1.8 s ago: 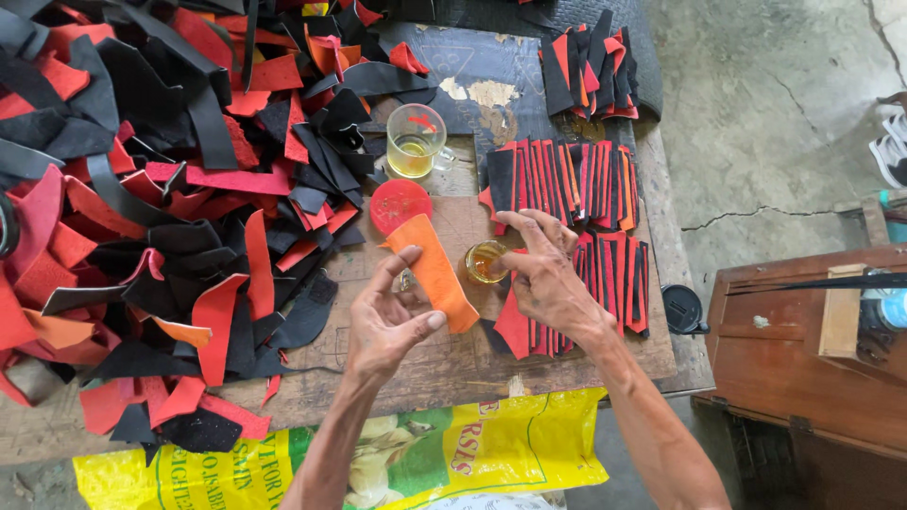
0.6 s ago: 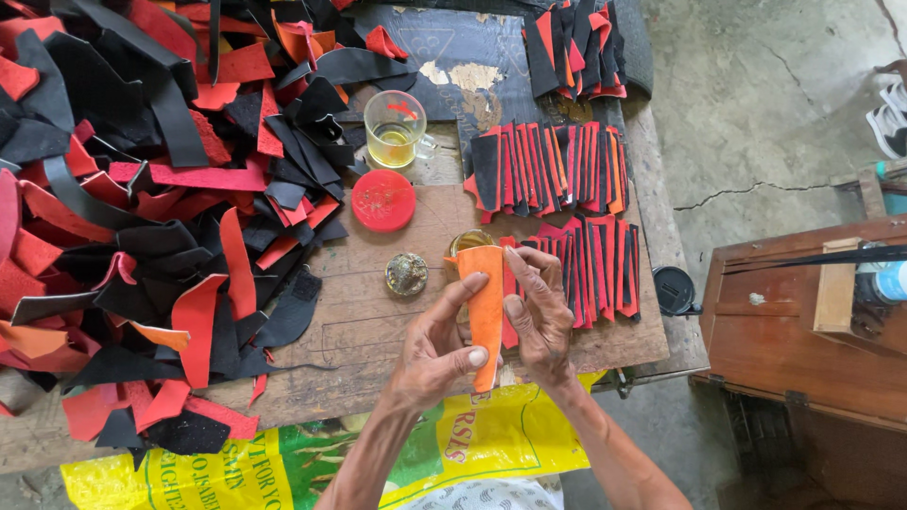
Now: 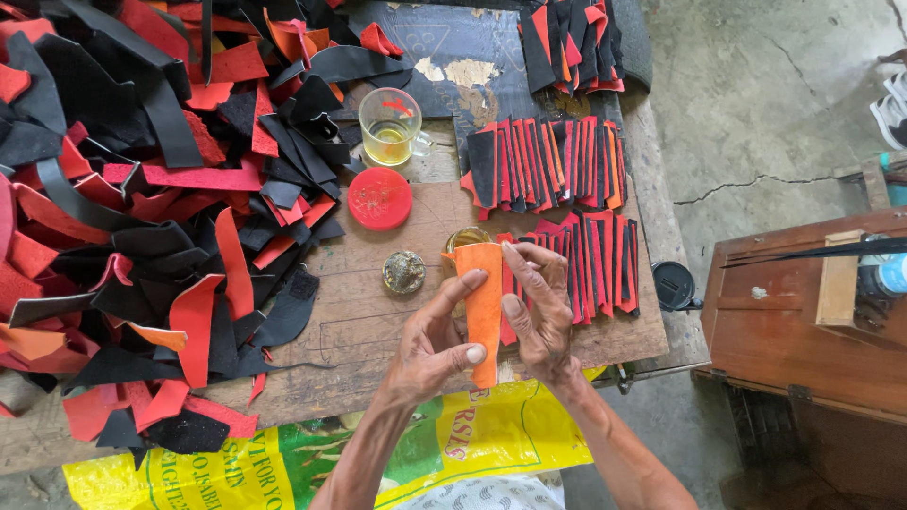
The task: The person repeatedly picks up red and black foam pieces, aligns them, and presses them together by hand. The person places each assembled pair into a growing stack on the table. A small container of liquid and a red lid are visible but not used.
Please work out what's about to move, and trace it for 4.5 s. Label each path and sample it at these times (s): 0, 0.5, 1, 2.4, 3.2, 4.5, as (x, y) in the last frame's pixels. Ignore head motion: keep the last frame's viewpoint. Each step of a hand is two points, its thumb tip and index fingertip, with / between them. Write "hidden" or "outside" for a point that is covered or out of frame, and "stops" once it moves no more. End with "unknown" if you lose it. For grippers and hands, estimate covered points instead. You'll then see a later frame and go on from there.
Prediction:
orange foam piece: (479, 307) (478, 295) (470, 282) (449, 254) (473, 284) (498, 225)
left hand: (484, 353)/(481, 272) (482, 339)/(475, 260) (482, 321)/(465, 248) (475, 297)/(435, 221) (464, 335)/(468, 255) (510, 265)/(485, 196)
right hand: (504, 298)/(507, 250) (501, 321)/(503, 276) (502, 326)/(501, 294) (494, 333)/(494, 297) (505, 313)/(490, 270) (538, 293)/(526, 250)

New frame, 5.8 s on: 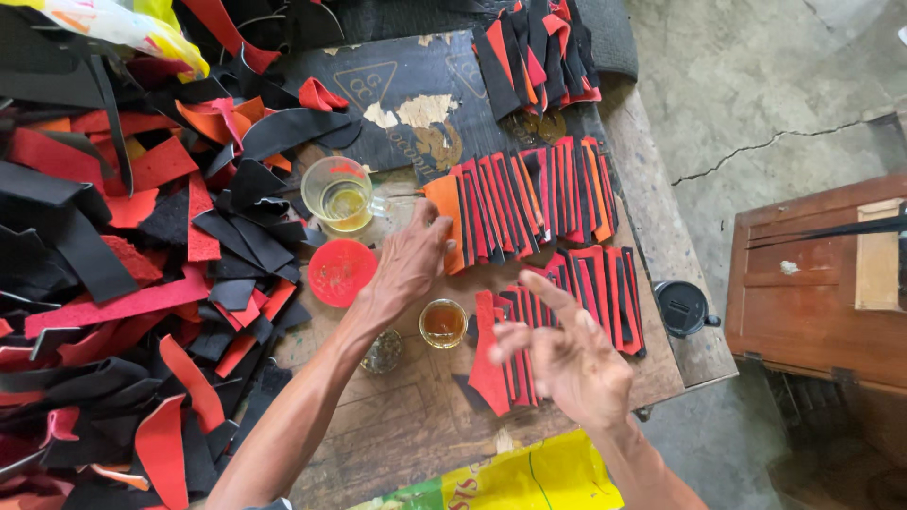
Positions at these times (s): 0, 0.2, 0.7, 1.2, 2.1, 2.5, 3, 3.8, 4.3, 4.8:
round red lid: (342, 272) (342, 272) (342, 272) (355, 273) (328, 191) stops
black foam strip: (495, 75) (495, 75) (495, 75) (495, 75) (495, 75) (508, 65) (470, 9) (364, 267) (386, 370) (406, 395)
left hand: (456, 242)/(447, 228) (423, 226)/(418, 168) (369, 228)/(359, 137) (377, 296)/(340, 244) (507, 117)/(501, 102) (519, 114)/(505, 111) (450, 45)/(450, 20) (328, 323)/(320, 303) (389, 408)/(386, 368) (409, 420)/(403, 361)
right hand: (590, 322)/(532, 285) (584, 326)/(556, 272) (570, 320)/(555, 271) (548, 332)/(536, 280) (567, 300)/(570, 250) (564, 295)/(567, 249) (510, 316)/(490, 289) (487, 357)/(458, 352) (481, 353)/(450, 347) (482, 355)/(469, 368)

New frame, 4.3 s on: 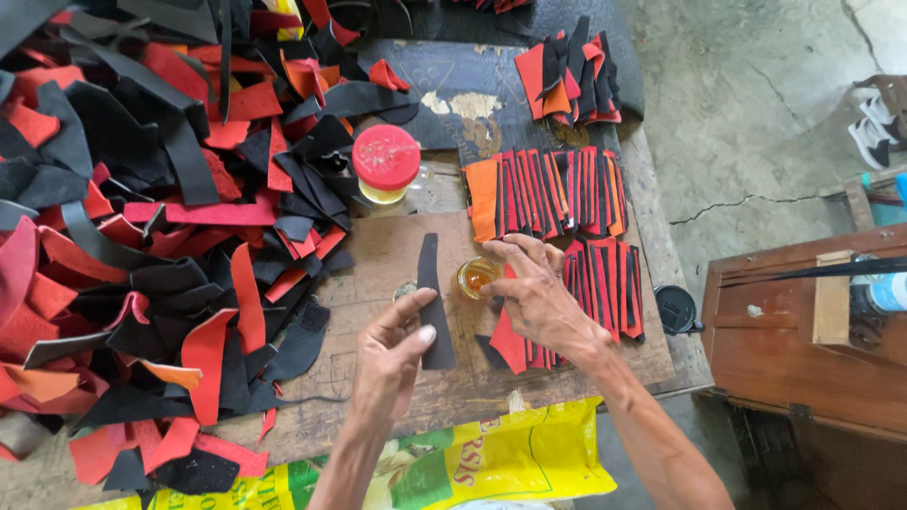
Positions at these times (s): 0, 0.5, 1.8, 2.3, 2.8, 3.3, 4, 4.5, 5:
black foam strip: (431, 302) (449, 321) (482, 341) (472, 321) (476, 299) (476, 295) (460, 286) (450, 283) (450, 283)
left hand: (430, 335)/(429, 302) (451, 341)/(446, 297) (487, 360)/(475, 281) (477, 343)/(457, 269) (486, 342)/(469, 274) (486, 339)/(465, 268) (475, 327)/(446, 258) (467, 323)/(435, 255) (465, 320)/(434, 255)
right hand: (511, 301)/(484, 293) (513, 301)/(502, 311) (502, 332)/(493, 291) (519, 352)/(500, 336) (508, 347)/(501, 300) (509, 359)/(498, 310) (497, 364)/(496, 335) (525, 365)/(502, 330) (516, 367)/(491, 336)

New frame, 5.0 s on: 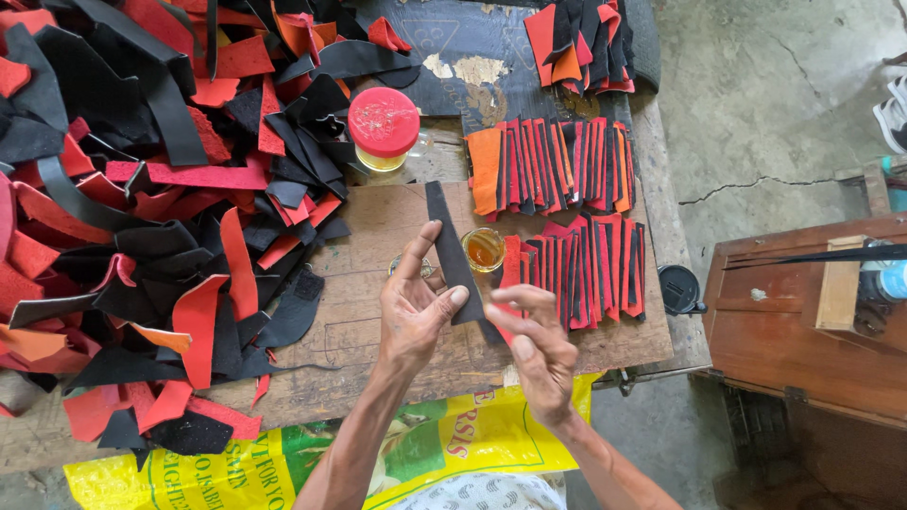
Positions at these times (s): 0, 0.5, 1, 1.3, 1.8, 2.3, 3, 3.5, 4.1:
black foam strip: (451, 255) (464, 264) (447, 270) (494, 169) (497, 169) (486, 175) stops
red foam piece: (540, 41) (540, 41) (540, 41) (540, 41) (540, 41) (540, 41) (559, 45) (553, 48) outside
left hand: (465, 293)/(435, 226) (469, 305)/(451, 235) (444, 293)/(459, 233) (481, 183)/(492, 142) (487, 183)/(495, 148) (516, 103)/(517, 97) (546, 66)/(551, 3) (534, 35)/outside (466, 22)/(469, 10)
right hand: (517, 342)/(492, 310) (514, 346)/(487, 302) (613, 254)/(601, 218) (596, 274)/(597, 237) (592, 270)/(593, 236) (607, 260)/(604, 229) (606, 257)/(608, 226) (600, 258)/(601, 227) (527, 268)/(485, 251)

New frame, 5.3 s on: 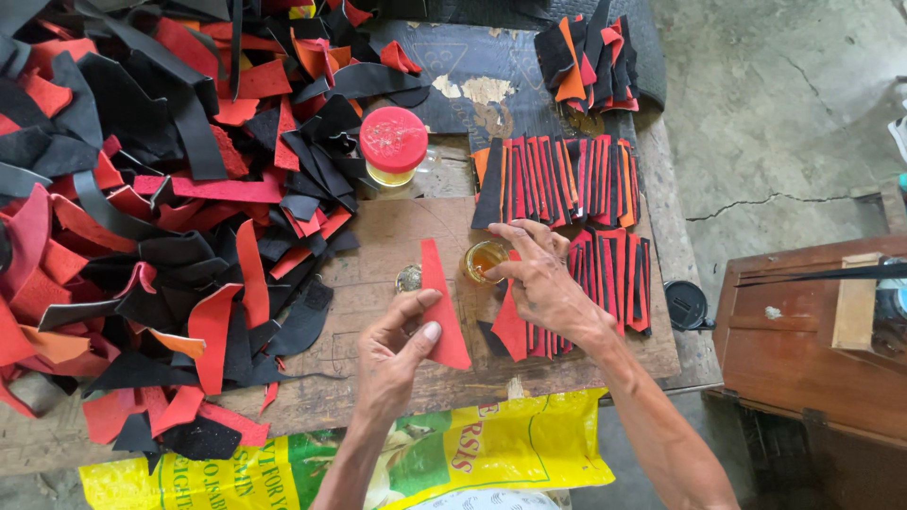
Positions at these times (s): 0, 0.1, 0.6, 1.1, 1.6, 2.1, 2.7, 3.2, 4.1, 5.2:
red foam piece: (441, 309) (445, 314) (479, 325) (489, 335) (488, 334) (481, 325) (471, 309) (473, 300) (463, 287) (480, 307)
left hand: (436, 330)/(436, 297) (442, 332)/(440, 298) (476, 344)/(471, 282) (485, 355)/(487, 288) (484, 351)/(484, 286) (478, 343)/(476, 277) (473, 330)/(460, 258) (480, 329)/(460, 253) (476, 318)/(445, 241) (479, 338)/(468, 257)
right hand: (520, 285)/(489, 276) (521, 285)/(492, 278) (510, 298)/(507, 264) (506, 305)/(504, 266) (505, 311)/(502, 271) (501, 325)/(498, 288) (535, 321)/(509, 308) (505, 340)/(494, 301) (492, 353)/(494, 325) (507, 333)/(490, 287)

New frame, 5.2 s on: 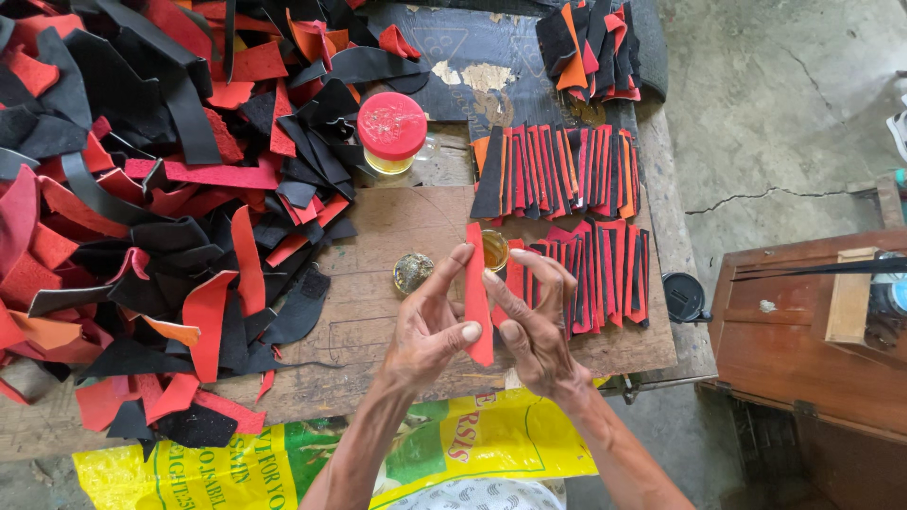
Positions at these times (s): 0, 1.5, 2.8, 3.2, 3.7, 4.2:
red foam piece: (476, 297) (494, 319) (464, 180) (494, 176) (502, 179) (502, 171)
left hand: (476, 329)/(465, 247) (491, 359)/(494, 273) (451, 207)/(459, 144) (484, 188)/(493, 159) (491, 196)/(492, 171) (553, 87)/(549, 84)
right hand: (503, 324)/(487, 277) (520, 300)/(514, 242) (558, 325)/(538, 295) (568, 312)/(554, 282) (572, 296)/(558, 268) (600, 277)/(589, 248)

